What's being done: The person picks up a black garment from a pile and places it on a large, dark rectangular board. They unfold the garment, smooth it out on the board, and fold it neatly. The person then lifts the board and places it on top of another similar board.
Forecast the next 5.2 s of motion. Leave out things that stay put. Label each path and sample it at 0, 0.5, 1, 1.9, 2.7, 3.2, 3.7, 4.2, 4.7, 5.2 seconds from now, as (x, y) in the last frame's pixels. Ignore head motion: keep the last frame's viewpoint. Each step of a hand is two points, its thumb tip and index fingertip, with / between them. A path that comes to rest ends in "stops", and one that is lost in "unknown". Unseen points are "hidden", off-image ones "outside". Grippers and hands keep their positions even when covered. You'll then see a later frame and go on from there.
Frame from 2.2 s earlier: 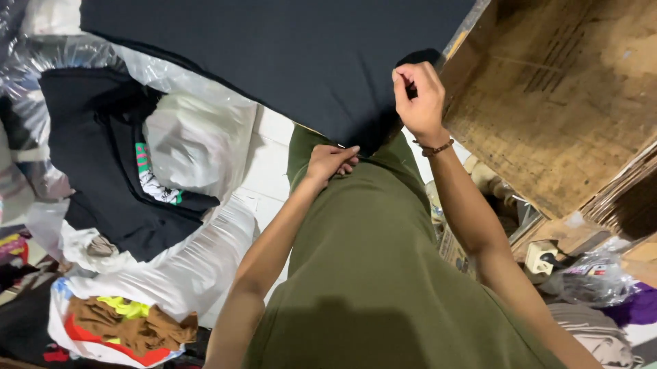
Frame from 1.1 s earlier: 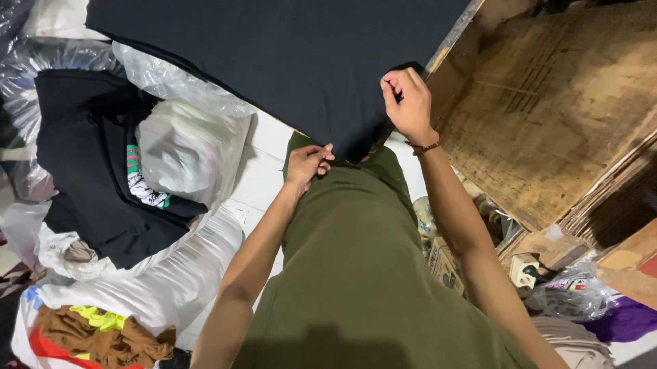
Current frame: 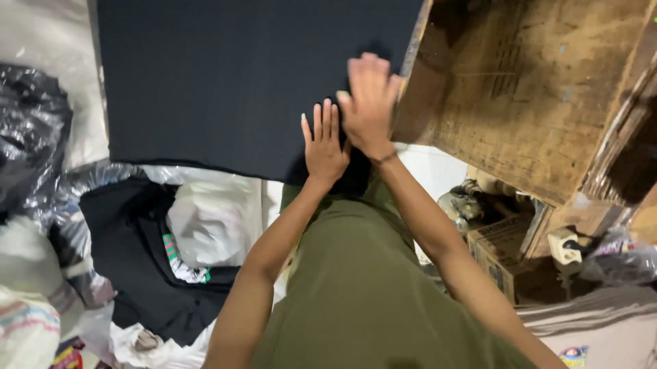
black sleeveless garment panel: (251, 77) (241, 45) (262, 26) (319, 3) (303, 5) (301, 3) (291, 0) outside stops
left hand: (351, 133)/(332, 106) (353, 133)/(331, 103) (347, 141)/(326, 106) outside outside outside outside outside (68, 65)/(106, 84) (48, 97)/(100, 110)
right hand: (348, 94)/(360, 64) (329, 30)/outside outside outside outside outside unknown

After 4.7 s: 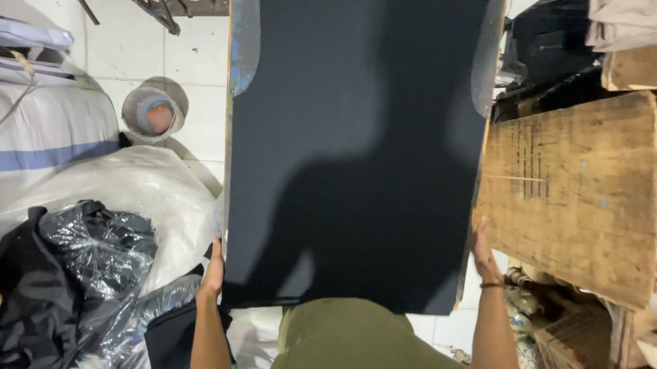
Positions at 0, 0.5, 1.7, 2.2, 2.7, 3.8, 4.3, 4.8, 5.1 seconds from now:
black sleeveless garment panel: (354, 133) (354, 133) (364, 201) (341, 144) stops
left hand: (215, 232)/(228, 237) (221, 270)/(234, 264) (246, 296)/(233, 285) (286, 301)/(260, 300) (314, 340)/(291, 329) (281, 325)/(284, 326) (276, 325)/(276, 327) (304, 296)/(296, 298) (334, 296)/(325, 299)
right hand: (477, 208)/(460, 207) (476, 265)/(453, 251) (300, 309)/(291, 282) (375, 314)/(369, 294) outside outside outside outside outside

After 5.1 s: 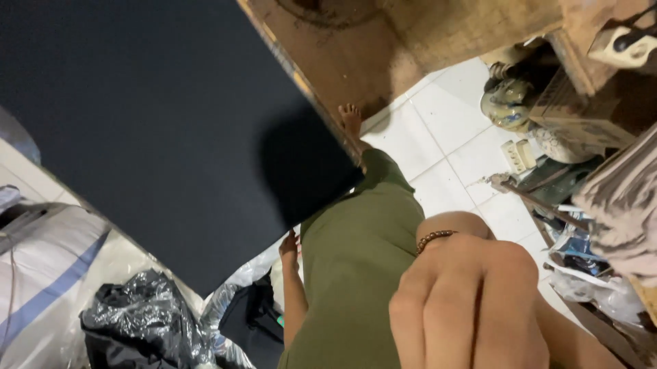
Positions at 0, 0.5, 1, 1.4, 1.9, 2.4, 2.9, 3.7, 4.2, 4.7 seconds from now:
dark paint-flecked board with plywood back: (467, 26) (467, 26) (444, 2) outside (435, 37) (455, 39) (454, 47) (469, 65) (430, 83) (359, 128)
left hand: (292, 228)/(294, 233) (304, 231)/(309, 234) (307, 229)/(309, 231) (307, 230)/(311, 233) (322, 207)/(317, 216) (308, 203)/(306, 207) (299, 210)/(297, 211) (315, 185)/(309, 186) (327, 181)/(325, 176) (300, 87)/(324, 103)
right hand: (560, 267)/(571, 305) outside outside outside (492, 57)/(504, 63) (527, 51)/(527, 53) (520, 66)/(518, 64) (546, 87)/(555, 91) (480, 130)/(491, 125) (465, 272)/(453, 258)

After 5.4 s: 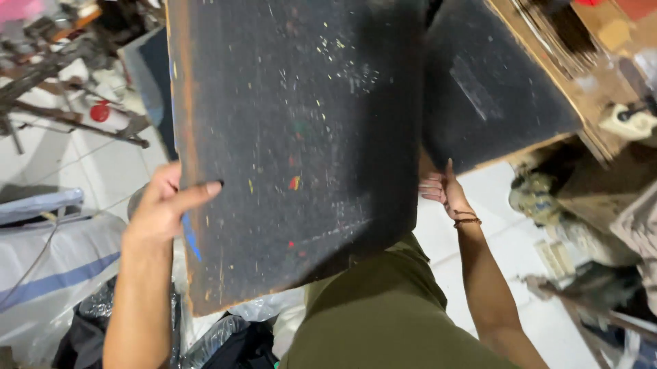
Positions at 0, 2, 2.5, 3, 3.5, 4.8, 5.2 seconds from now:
dark paint-flecked board with plywood back: (298, 123) hidden hidden (204, 69) (250, 124) (252, 109) (255, 107)
right hand: (451, 160)/(426, 176) (298, 121)/(315, 100) unknown

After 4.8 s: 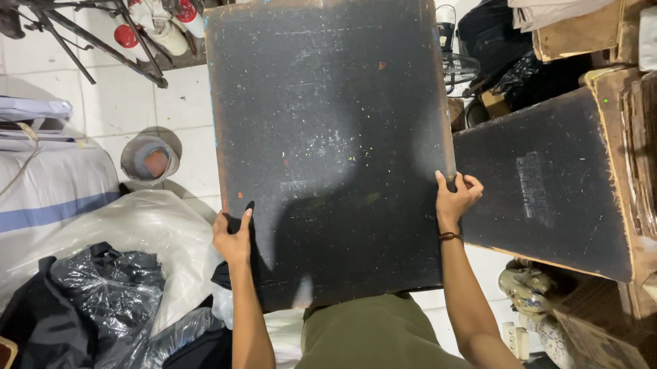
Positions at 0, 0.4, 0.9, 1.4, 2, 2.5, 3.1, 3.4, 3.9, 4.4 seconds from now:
dark paint-flecked board with plywood back: (334, 149) (336, 147) (335, 164) (343, 229) (346, 243) (344, 228) (342, 227) (341, 221) (352, 213) (362, 220)
left hand: (250, 211)/(222, 212) (255, 212)/(223, 210) (238, 236)/(223, 234) (251, 272)/(238, 265) (255, 275)/(240, 274) (254, 267)/(242, 270) (310, 263)/(277, 252) (333, 269)/(305, 249) (336, 262)/(308, 246) (331, 258)/(309, 244)
right hand: (438, 175)/(455, 173) (438, 172)/(453, 172) (460, 205)/(463, 199) (455, 260)/(450, 255) (453, 264)/(449, 262) (452, 246)/(449, 255) (427, 243)/(444, 231) (424, 234)/(429, 220) (428, 247)/(432, 232) (434, 248)/(437, 224)

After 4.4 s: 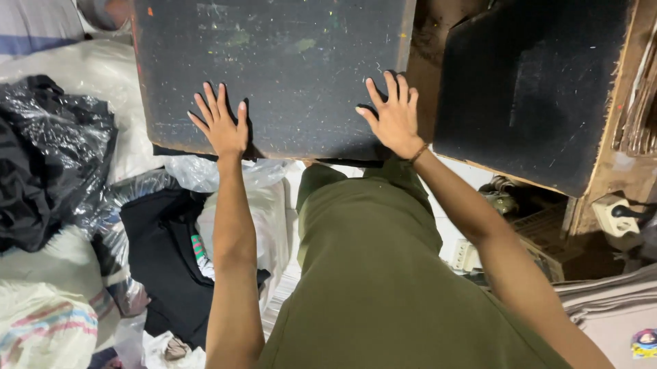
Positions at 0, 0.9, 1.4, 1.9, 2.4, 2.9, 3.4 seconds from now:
dark paint-flecked board with plywood back: (272, 56) (274, 79) stops
left hand: (244, 105)/(221, 85) (349, 99)/(327, 79) stops
right hand: (358, 110)/(369, 84) (365, 118)/(366, 83) (369, 121)/(370, 85) (367, 123)/(368, 87) (364, 122)/(370, 87) (367, 120)/(384, 88) (407, 109)/(439, 94)

